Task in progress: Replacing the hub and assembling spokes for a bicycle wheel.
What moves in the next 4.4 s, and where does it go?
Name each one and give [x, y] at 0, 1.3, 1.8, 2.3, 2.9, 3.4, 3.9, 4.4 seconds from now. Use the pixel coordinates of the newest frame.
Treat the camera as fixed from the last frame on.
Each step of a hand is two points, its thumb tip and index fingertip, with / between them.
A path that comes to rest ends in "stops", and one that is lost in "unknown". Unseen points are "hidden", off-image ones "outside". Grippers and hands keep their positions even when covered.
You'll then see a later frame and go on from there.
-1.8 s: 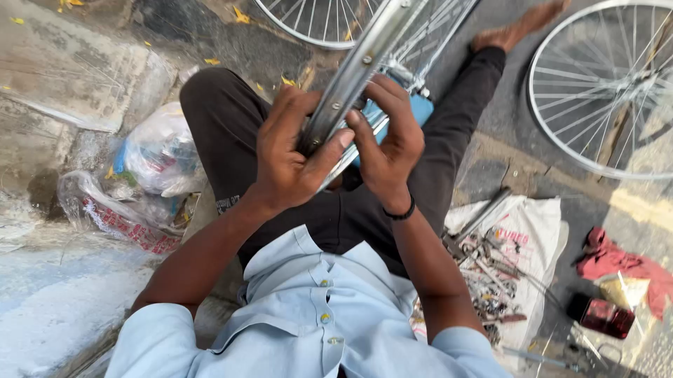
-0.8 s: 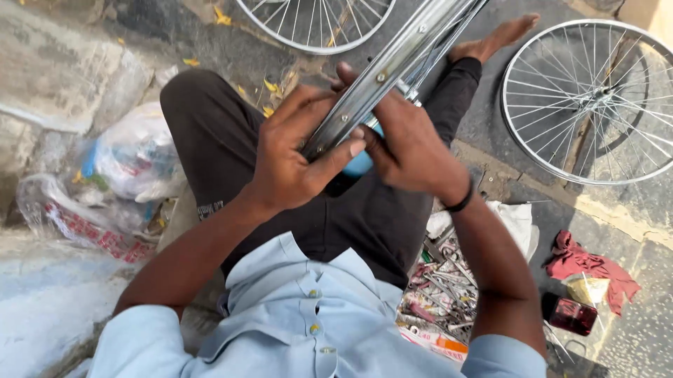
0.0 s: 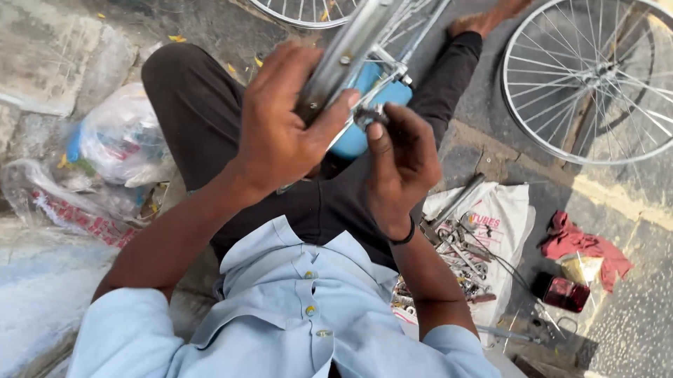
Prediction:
silver spoked bicycle wheel: [366, 55] [372, 56] [366, 63] [371, 60] [388, 50] [391, 56] [382, 62] [364, 57]
small round metal spoke key: [370, 117] hidden hidden hidden hidden hidden hidden [368, 102]
left hand: [352, 94]/[331, 69] [350, 131]/[344, 82] [352, 135]/[342, 82] [357, 133]/[339, 75] [344, 130]/[314, 72] [363, 133]/[349, 86] [355, 133]/[339, 74] [345, 105]/[333, 55]
right hand: [379, 127]/[393, 108] [355, 115]/[372, 87] [347, 122]/[356, 106] [354, 99]/[377, 85] [348, 134]/[352, 77] [339, 103]/[367, 99] [335, 109]/[359, 86] [361, 123]/[378, 103]

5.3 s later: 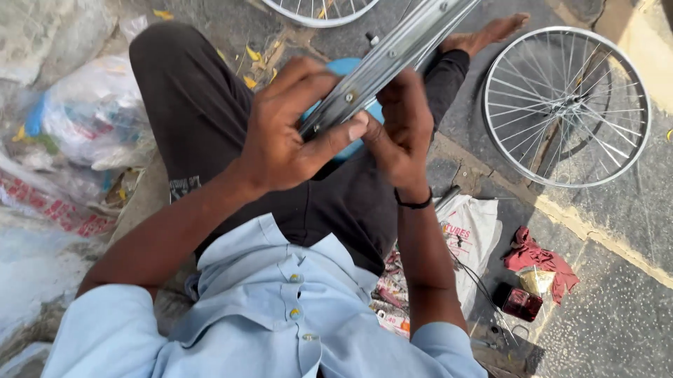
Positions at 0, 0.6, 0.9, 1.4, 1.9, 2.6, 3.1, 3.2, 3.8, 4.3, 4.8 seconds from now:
silver spoked bicycle wheel: [391, 61] [400, 70] [389, 74] [393, 73] [394, 76] [410, 70] [408, 64] [409, 67] [390, 64] [389, 73] [391, 70]
left hand: [360, 127]/[351, 93] [372, 133]/[349, 113] [376, 140]/[372, 98] [377, 144]/[373, 92] [371, 139]/[353, 89] [352, 137]/[343, 101] [363, 130]/[345, 65] [367, 131]/[364, 72] [370, 118]/[361, 61] [357, 132]/[341, 70] [358, 126]/[351, 73]
right hand: [359, 113]/[374, 71] [370, 121]/[377, 86] [356, 141]/[380, 124] [347, 147]/[384, 123] [349, 112]/[386, 104] [373, 98]/[381, 72] [360, 84]/[381, 84] [357, 114]/[387, 98] [343, 120]/[375, 98] [347, 94]/[378, 80] [391, 124]/[426, 108]

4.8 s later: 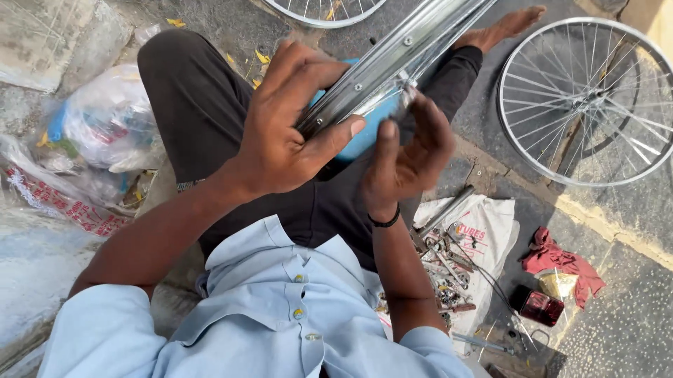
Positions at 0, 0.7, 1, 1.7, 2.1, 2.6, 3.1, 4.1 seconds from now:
silver spoked bicycle wheel: [391, 67] [383, 73] [387, 65] [381, 58] [369, 69] [375, 61] [390, 59] [393, 49]
left hand: [359, 124]/[350, 71] [360, 141]/[354, 91] [366, 132]/[354, 111] [359, 130]/[347, 94] [361, 145]/[354, 85] [358, 132]/[353, 77] [358, 129]/[357, 61] [365, 129]/[366, 71]
right hand: [394, 122]/[430, 106] [352, 124]/[377, 104] [369, 113]/[377, 70] [363, 108]/[365, 72] [353, 137]/[378, 116] [345, 132]/[347, 112] [398, 90]/[428, 69] [351, 120]/[388, 98]

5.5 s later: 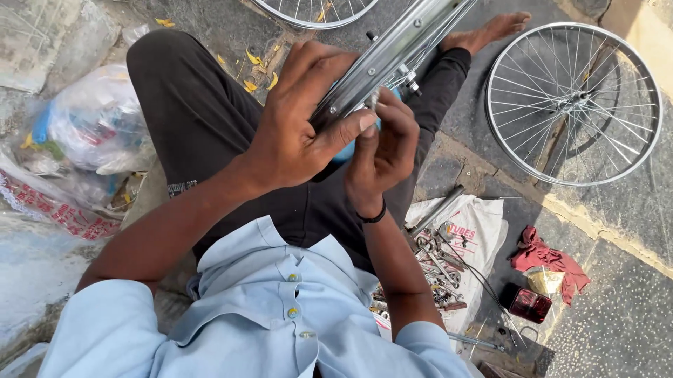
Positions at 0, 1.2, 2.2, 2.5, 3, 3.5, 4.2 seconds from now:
silver spoked bicycle wheel: [391, 63] [378, 65] [367, 74] [387, 69] [387, 75] [396, 70] [419, 66]
small round metal spoke key: [372, 102] hidden hidden hidden hidden [444, 55] [471, 54]
left hand: [370, 123]/[361, 63] [362, 129]/[348, 91] [355, 115]/[341, 70] [351, 138]/[343, 91] [345, 140]/[321, 82] [421, 95]/[413, 23] [403, 96]/[386, 56]
right hand: [359, 117]/[366, 101] [362, 119]/[367, 86] [345, 132]/[339, 117] [367, 113]/[391, 88] [340, 108]/[363, 90] [441, 66]/[436, 66] [485, 61]/[482, 55]

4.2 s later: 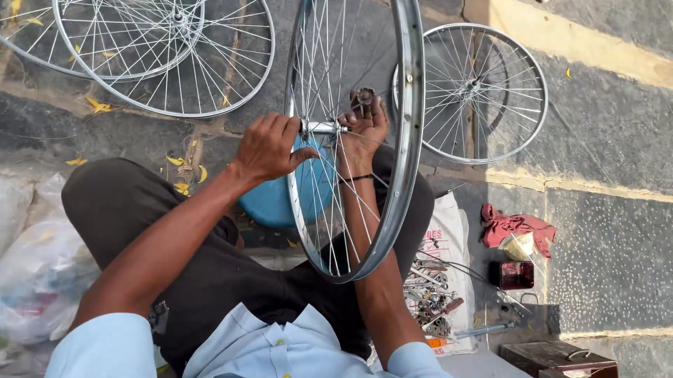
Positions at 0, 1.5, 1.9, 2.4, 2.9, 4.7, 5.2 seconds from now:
silver spoked bicycle wheel: [324, 127] [294, 132] [292, 130] [291, 132] [291, 138] hidden hidden
left hand: [319, 158]/[292, 130] [278, 104]/[266, 125] [276, 104]/[268, 128] [275, 105]/[271, 132] [269, 92]/[260, 121] unknown
right hand: [376, 103]/[372, 100] [360, 103]/[348, 100] [358, 102]/[343, 100] [356, 103]/[348, 111] [353, 109]/[343, 101] unknown

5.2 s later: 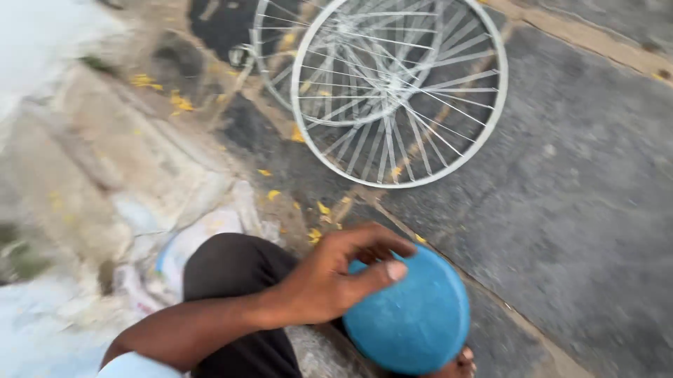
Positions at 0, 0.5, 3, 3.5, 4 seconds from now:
silver spoked bicycle wheel: [396, 86] [396, 86] [411, 296] [411, 278] [402, 269]
left hand: [393, 261]/[406, 245] [362, 301]/[373, 270] [385, 327]/[373, 314] [369, 331]/[367, 304] [369, 319]/[357, 275]

